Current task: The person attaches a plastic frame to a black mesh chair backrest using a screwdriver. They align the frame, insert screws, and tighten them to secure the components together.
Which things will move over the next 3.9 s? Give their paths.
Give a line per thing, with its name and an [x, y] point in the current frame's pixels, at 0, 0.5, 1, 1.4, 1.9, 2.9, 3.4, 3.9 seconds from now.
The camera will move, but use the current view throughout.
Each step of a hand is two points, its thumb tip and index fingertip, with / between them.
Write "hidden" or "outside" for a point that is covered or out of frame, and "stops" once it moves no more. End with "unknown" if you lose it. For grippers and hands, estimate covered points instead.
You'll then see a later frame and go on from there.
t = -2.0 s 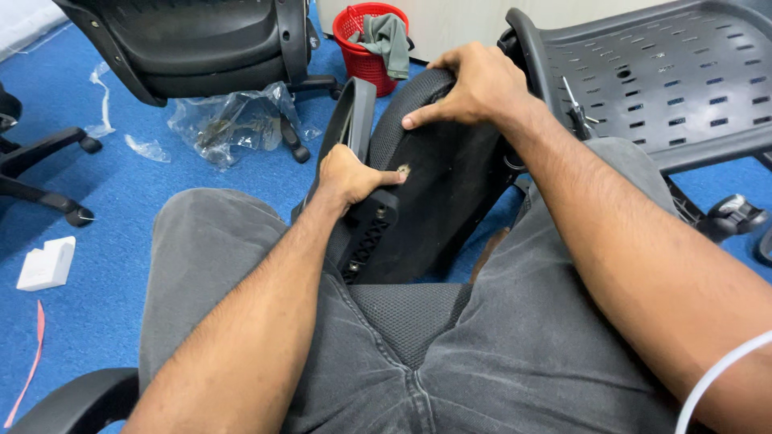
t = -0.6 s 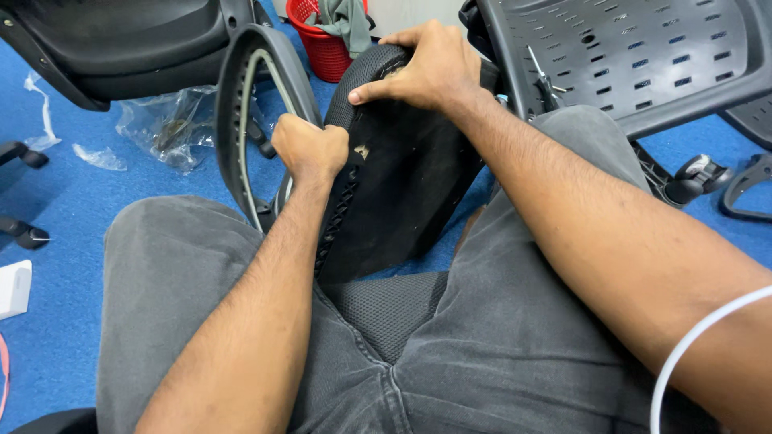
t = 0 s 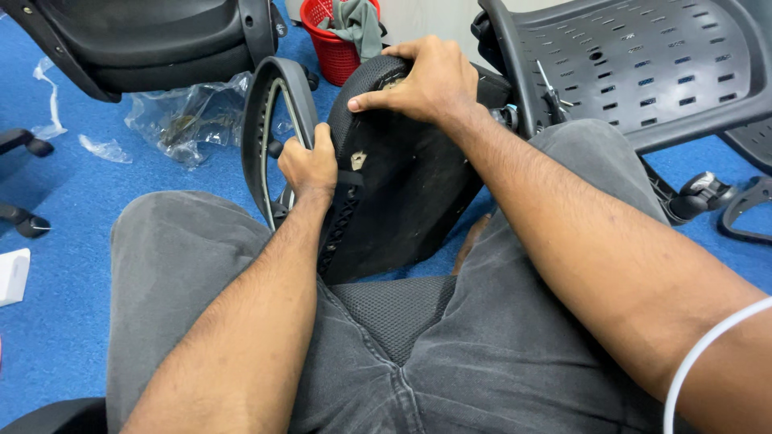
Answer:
black plastic armrest frame with grey trim: [289, 157] [292, 162] [306, 157] [315, 160] [329, 166] [398, 70] [327, 95] [220, 178]
black mesh chair cushion: [404, 169] [407, 167] [407, 157] [412, 156] [417, 161] [396, 177] [400, 165] [400, 168]
left hand: [322, 122]/[315, 141] [320, 125]/[311, 151] [371, 142]/[314, 151] [381, 149]/[323, 158] [337, 161]/[332, 149] [355, 137]/[376, 100] [306, 130]/[303, 115] [215, 204]/[210, 198]
right hand: [355, 109]/[389, 53] [360, 105]/[396, 49] [411, 105]/[420, 37] [434, 44]/[485, 51] [423, 50]/[443, 36] [447, 56]/[416, 55] [470, 26]/[437, 61] [485, 44]/[457, 63]

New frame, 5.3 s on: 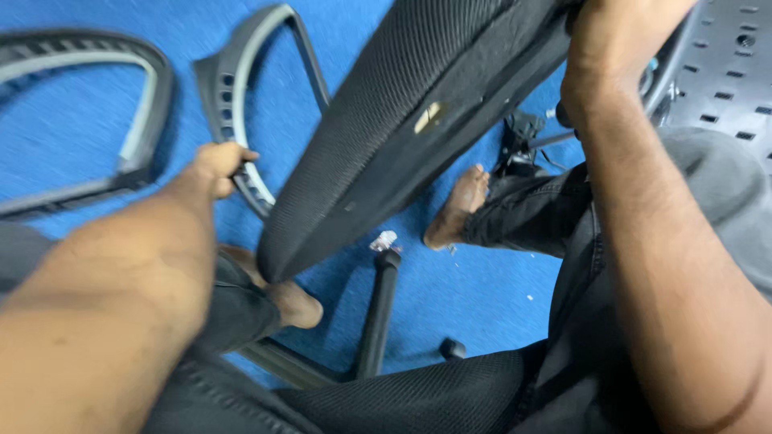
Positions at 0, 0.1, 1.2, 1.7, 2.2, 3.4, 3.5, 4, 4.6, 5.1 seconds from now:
black plastic armrest frame with grey trim: [265, 108] [279, 111] hidden hidden [451, 80] [425, 126] [454, 131] [418, 135] [376, 107] [398, 110]
black mesh chair cushion: [410, 121] [409, 120] [467, 168] [465, 169] [469, 146] [469, 188] [471, 172] [485, 206] [461, 178] [490, 199]
left hand: [253, 153]/[245, 152] [269, 145]/[267, 144] unknown

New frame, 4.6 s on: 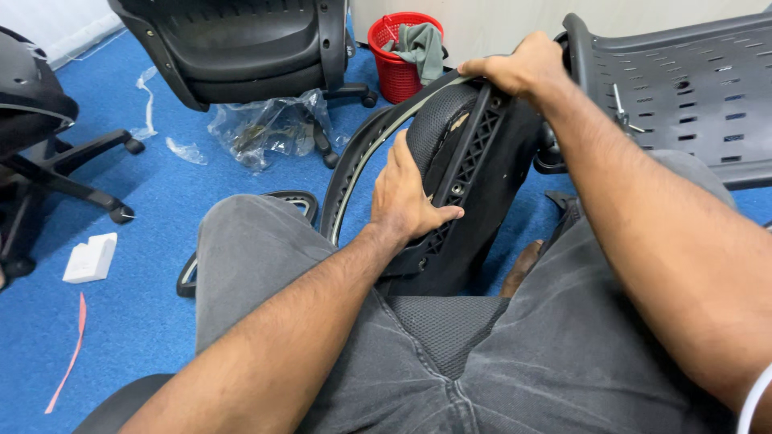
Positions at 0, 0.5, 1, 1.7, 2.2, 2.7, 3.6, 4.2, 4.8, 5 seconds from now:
black plastic armrest frame with grey trim: [410, 169] [413, 160] [393, 173] [355, 171] [357, 172] [365, 171] [373, 178] [387, 178] [404, 170] [410, 175]
black mesh chair cushion: [458, 193] [462, 188] [456, 188] [423, 190] [424, 189] [433, 186] [443, 187] [442, 184] [450, 184] [458, 187]
small metal screw: hidden hidden hidden hidden [403, 121] [397, 114] [433, 113] [434, 110] [475, 113] [477, 119]
left hand: [461, 213]/[400, 126] [473, 206]/[405, 126] [460, 194]/[398, 127] [408, 177]/[342, 132] [399, 166]/[327, 147] [412, 176]/[339, 148] [451, 177]/[384, 149] [455, 189]/[384, 148] [442, 108]/[399, 97] [470, 134]/[462, 52]
right hand: [467, 69]/[523, 64] [485, 56]/[494, 65] [460, 69]/[475, 83] [433, 114]/[434, 114] [408, 126]/[408, 119] [402, 118]/[405, 110] [436, 109]/[440, 109] [445, 100]/[420, 135] [494, 104]/[455, 117] [496, 111]/[456, 115]

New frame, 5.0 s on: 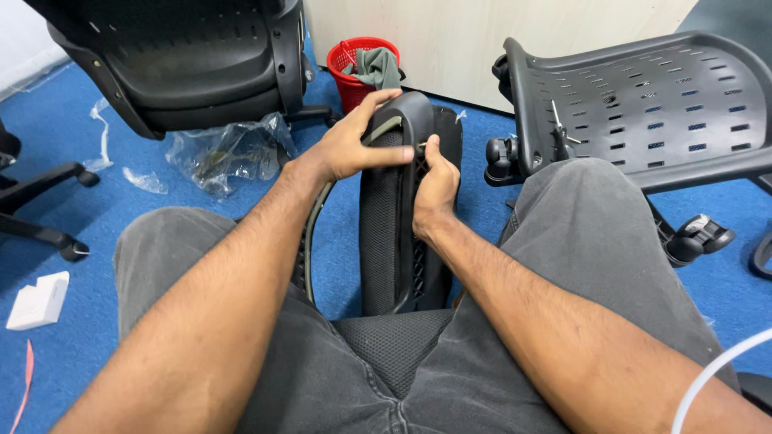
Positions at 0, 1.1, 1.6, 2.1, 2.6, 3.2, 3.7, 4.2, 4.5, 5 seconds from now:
black plastic armrest frame with grey trim: [362, 199] [364, 196] [350, 194] [343, 206] [347, 205] [367, 193] [380, 188] [396, 187] [394, 187] [388, 190]
black mesh chair cushion: [408, 207] [417, 207] [401, 210] [400, 212] [404, 212] [415, 207] [422, 209] [435, 208] [434, 208] [427, 211]
small metal screw: [422, 145] [434, 125] [422, 134] [409, 144] [396, 154] [426, 138] [450, 125] [472, 118] [468, 121] [458, 122]
left hand: [410, 159]/[400, 86] [445, 85]/[415, 89] [403, 100]/[386, 122] [396, 141]/[393, 131] [363, 186]/[374, 118] [416, 136]/[397, 113] [431, 131]/[409, 108] [458, 122]/[431, 97] [448, 129]/[424, 94] [440, 124]/[419, 101]
right hand: [438, 137]/[403, 141] [456, 116]/[441, 144] [421, 129]/[403, 145] [419, 151]/[401, 162] [417, 145]/[397, 157] [456, 115]/[442, 143] [474, 117]/[458, 145] [497, 110]/[478, 139] [491, 112]/[475, 141] [480, 110]/[464, 141]

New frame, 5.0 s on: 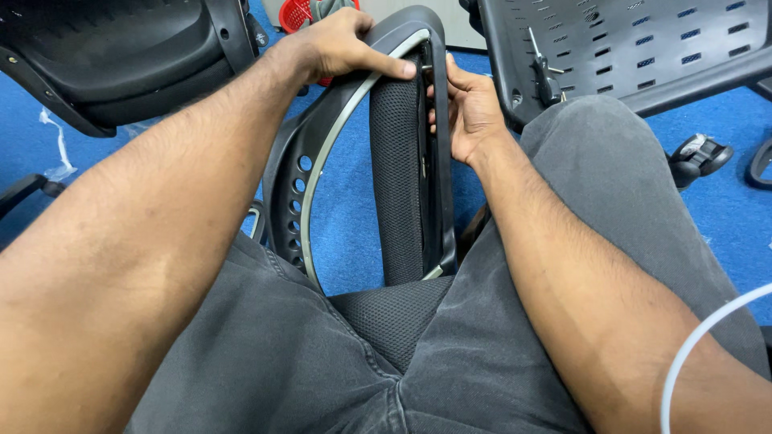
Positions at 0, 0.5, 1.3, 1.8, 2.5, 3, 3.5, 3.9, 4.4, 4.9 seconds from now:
black plastic armrest frame with grey trim: [359, 157] [359, 154] [341, 158] [333, 162] [354, 162] [373, 150] [361, 161] [364, 151] [351, 150] [348, 154]
black mesh chair cushion: [405, 175] [401, 176] [390, 170] [384, 173] [399, 177] [407, 174] [416, 179] [412, 169] [405, 166] [394, 169]
small metal screw: [427, 68] hidden hidden hidden hidden hidden hidden hidden [434, 51] [413, 69]
left hand: [406, 72]/[381, 48] [411, 67]/[369, 43] [388, 91]/[351, 48] [382, 49]/[347, 68] [424, 57]/[367, 43] [445, 47]/[392, 45] [461, 93]/[375, 101] [467, 85]/[404, 96] [446, 70]/[377, 83] [424, 94]/[361, 106]
right hand: [451, 50]/[437, 89] [442, 49]/[426, 88] [411, 67]/[394, 98] [394, 79]/[381, 103] [388, 103]/[436, 79] [366, 143]/[456, 82] [392, 125]/[470, 77] [376, 124]/[463, 74] [479, 74]/[463, 82] [536, 102]/[535, 93]

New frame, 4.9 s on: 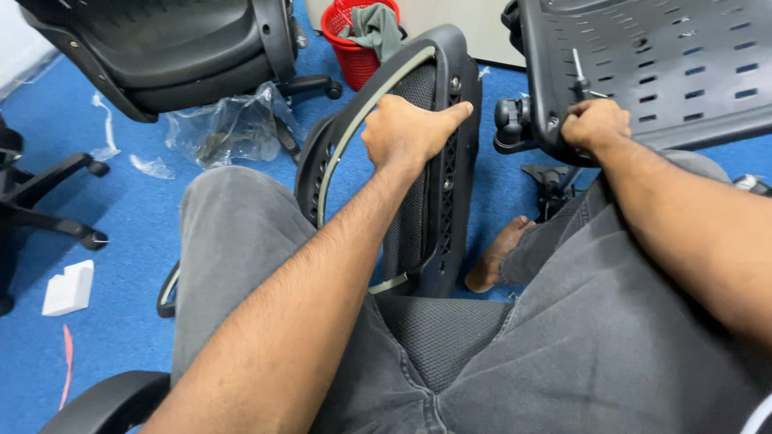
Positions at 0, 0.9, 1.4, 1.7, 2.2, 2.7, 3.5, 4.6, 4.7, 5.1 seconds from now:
black plastic armrest frame with grey trim: [384, 163] [363, 167] [346, 175] [347, 184] [345, 183] stops
black mesh chair cushion: [428, 181] [425, 184] [420, 190] [419, 196] stops
black-handled screwdriver: [581, 84] [605, 103] [558, 111] [547, 135] [525, 154] [515, 165] [515, 169] [504, 162] [506, 165] [510, 152]
small metal screw: [456, 83] [431, 91] [424, 101] [425, 117] [419, 123] [419, 126] [422, 127] [399, 138] [398, 137] [407, 128]
left hand: [466, 109]/[399, 116] [441, 124]/[377, 117] [434, 134]/[364, 112] [434, 148]/[366, 132] [426, 150]/[358, 136] [426, 157]/[358, 127] [431, 159]/[364, 128] [413, 154]/[358, 139] [414, 153]/[363, 141] [414, 145]/[365, 144]
right hand: [569, 121]/[568, 112] [612, 120]/[614, 113] [557, 105]/[560, 98] [572, 127]/[569, 124] [541, 166]/[541, 138] [532, 164]/[516, 175] [542, 150]/[530, 186] [504, 175]/[509, 144] [501, 174]/[508, 146] [499, 162]/[509, 145]

